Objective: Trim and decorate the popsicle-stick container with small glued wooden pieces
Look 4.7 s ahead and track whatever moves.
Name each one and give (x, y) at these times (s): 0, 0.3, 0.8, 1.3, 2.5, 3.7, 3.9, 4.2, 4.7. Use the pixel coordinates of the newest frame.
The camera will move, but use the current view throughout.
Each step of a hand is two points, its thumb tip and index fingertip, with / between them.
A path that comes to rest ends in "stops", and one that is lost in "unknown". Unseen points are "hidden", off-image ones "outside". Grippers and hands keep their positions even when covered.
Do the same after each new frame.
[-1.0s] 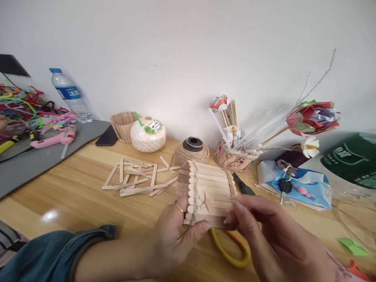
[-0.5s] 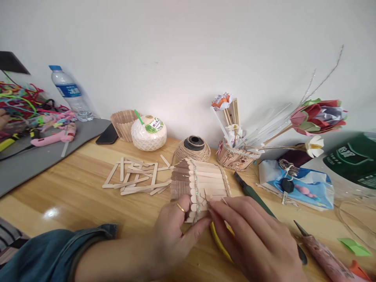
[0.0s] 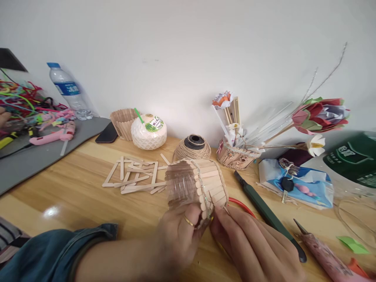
popsicle-stick container: (196, 188) (201, 190) (205, 188) (213, 188) (209, 234) (213, 233) (210, 232) (213, 234) (214, 229)
left hand: (204, 217)/(212, 222) (208, 220)/(210, 219) (207, 217)/(211, 204) (210, 222)/(216, 196) (187, 221)/(180, 227) (195, 227)/(183, 239) (194, 218)/(184, 235) (191, 212)/(187, 226) (187, 200)/(196, 197)
right hand: (221, 227)/(215, 216) (230, 234)/(216, 228) (244, 218)/(238, 229) (237, 229)/(219, 222) (229, 234)/(211, 230) (247, 229)/(233, 233) (244, 235)/(217, 239) (236, 213)/(231, 223) (224, 198)/(225, 202)

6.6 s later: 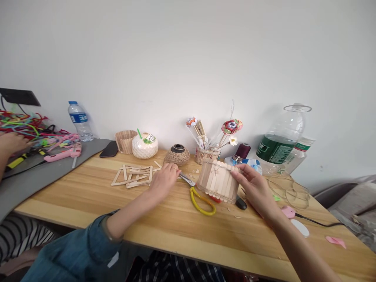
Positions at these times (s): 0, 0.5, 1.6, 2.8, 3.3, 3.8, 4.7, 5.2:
popsicle-stick container: (218, 181) (235, 177) (220, 177) (218, 189) (209, 192) stops
red and yellow handled scissors: (199, 194) (201, 192) (153, 179) (156, 175) stops
small wooden petal piece: hidden hidden hidden hidden (184, 178) (184, 179) (197, 176) (212, 195)
left hand: (181, 175)/(181, 168) (194, 201)/(210, 192) (149, 177)/(157, 175) (185, 183)/(190, 185) (180, 185)/(179, 191) (177, 179)/(178, 184) (194, 173)/(197, 176) (213, 191)/(212, 192)
right hand: (231, 169)/(230, 169) (251, 168)/(250, 171) (229, 183)/(230, 183) (223, 177)/(227, 187) (216, 181)/(217, 185) (217, 181)/(218, 188) (226, 171)/(225, 174) (228, 173)/(225, 176)

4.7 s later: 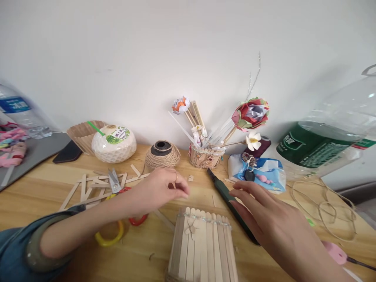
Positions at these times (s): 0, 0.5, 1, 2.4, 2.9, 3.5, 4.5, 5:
popsicle-stick container: (202, 248) (202, 248) (210, 259) (202, 251) (202, 251) (202, 251) (212, 251) (212, 254)
small wooden petal piece: (187, 196) (209, 256) (210, 246) (210, 238) (210, 238) (210, 238) (210, 238) (222, 252)
small wooden petal piece: hidden hidden hidden (185, 188) (187, 184) (217, 227) hidden hidden
left hand: (182, 194)/(187, 198) (211, 250)/(209, 254) (210, 237)/(203, 244) (186, 187)/(183, 186) (189, 184)/(187, 187) (214, 222)/(218, 232) (207, 248)/(214, 252) (208, 255)/(212, 255)
right hand: (237, 201)/(233, 198) (240, 205)/(232, 203) (232, 235)/(226, 242) (232, 226)/(231, 237) (235, 214)/(235, 227) (239, 236)/(238, 249) (249, 229)/(248, 240) (221, 266)/(216, 246)

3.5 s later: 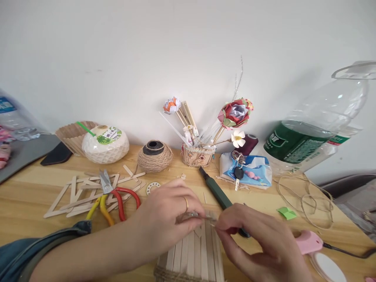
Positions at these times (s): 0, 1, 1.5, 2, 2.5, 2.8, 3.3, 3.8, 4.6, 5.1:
popsicle-stick container: (191, 249) (199, 243) (200, 245) (198, 244) (199, 251) (197, 252) (197, 251) (196, 245) (194, 247) (198, 247)
small wooden petal piece: (197, 230) (197, 230) (209, 243) (219, 255) (229, 265) (223, 254) (212, 230) (199, 219) (202, 227) (204, 231)
left hand: (200, 214)/(204, 223) (192, 238)/(199, 242) (193, 245)/(198, 245) (188, 247)/(196, 248) (186, 251)/(193, 250) (186, 252)/(197, 246) (187, 244)/(197, 242) (186, 238)/(198, 238) (189, 227)/(197, 227) (185, 238)/(196, 239)
right hand: (223, 226)/(220, 238) (234, 220)/(233, 231) (212, 259)/(207, 240) (220, 259)/(214, 242) (240, 265)/(236, 278) (243, 269)/(238, 279) (222, 229)/(217, 241) (210, 228)/(196, 215) (207, 238)/(193, 234) (207, 237)/(204, 232)

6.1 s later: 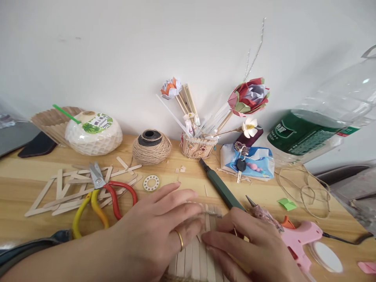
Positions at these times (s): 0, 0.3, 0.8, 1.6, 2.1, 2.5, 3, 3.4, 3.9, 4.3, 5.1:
small wooden petal piece: (200, 238) hidden hidden hidden hidden (213, 234) (212, 234) (211, 231) (211, 231) stops
left hand: (193, 237)/(205, 225) (198, 236)/(204, 235) (190, 248)/(205, 246) (198, 248)/(209, 239) (198, 245)/(213, 238) (199, 245)/(211, 234) (196, 241)/(209, 232) (192, 238)/(210, 230) (193, 239)/(208, 230) (192, 241)/(209, 228) (194, 239)/(205, 234)
right hand: (217, 240)/(203, 241) (218, 237)/(202, 231) (212, 230)/(198, 224) (222, 227)/(217, 232) (220, 234)/(212, 236) (219, 234)/(215, 239) (218, 232)/(212, 237) (216, 230)/(211, 234) (218, 227)/(212, 233) (218, 228)/(211, 229) (224, 233)/(210, 235)

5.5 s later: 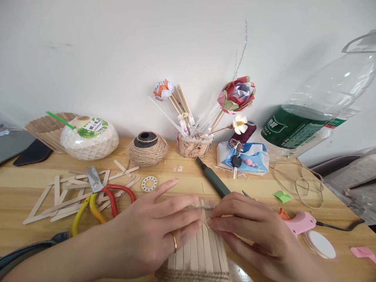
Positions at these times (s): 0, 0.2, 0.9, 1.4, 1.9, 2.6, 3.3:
left hand: (187, 233)/(201, 226) (186, 236)/(201, 225) (183, 225)/(201, 220) (165, 169)/(174, 169) (183, 167)/(184, 160) unknown
right hand: (222, 229)/(206, 229) (221, 229)/(206, 230) (227, 221)/(214, 224) (229, 211)/(217, 210) (226, 207)/(217, 206) (227, 207)/(215, 206) (230, 208)/(218, 207)

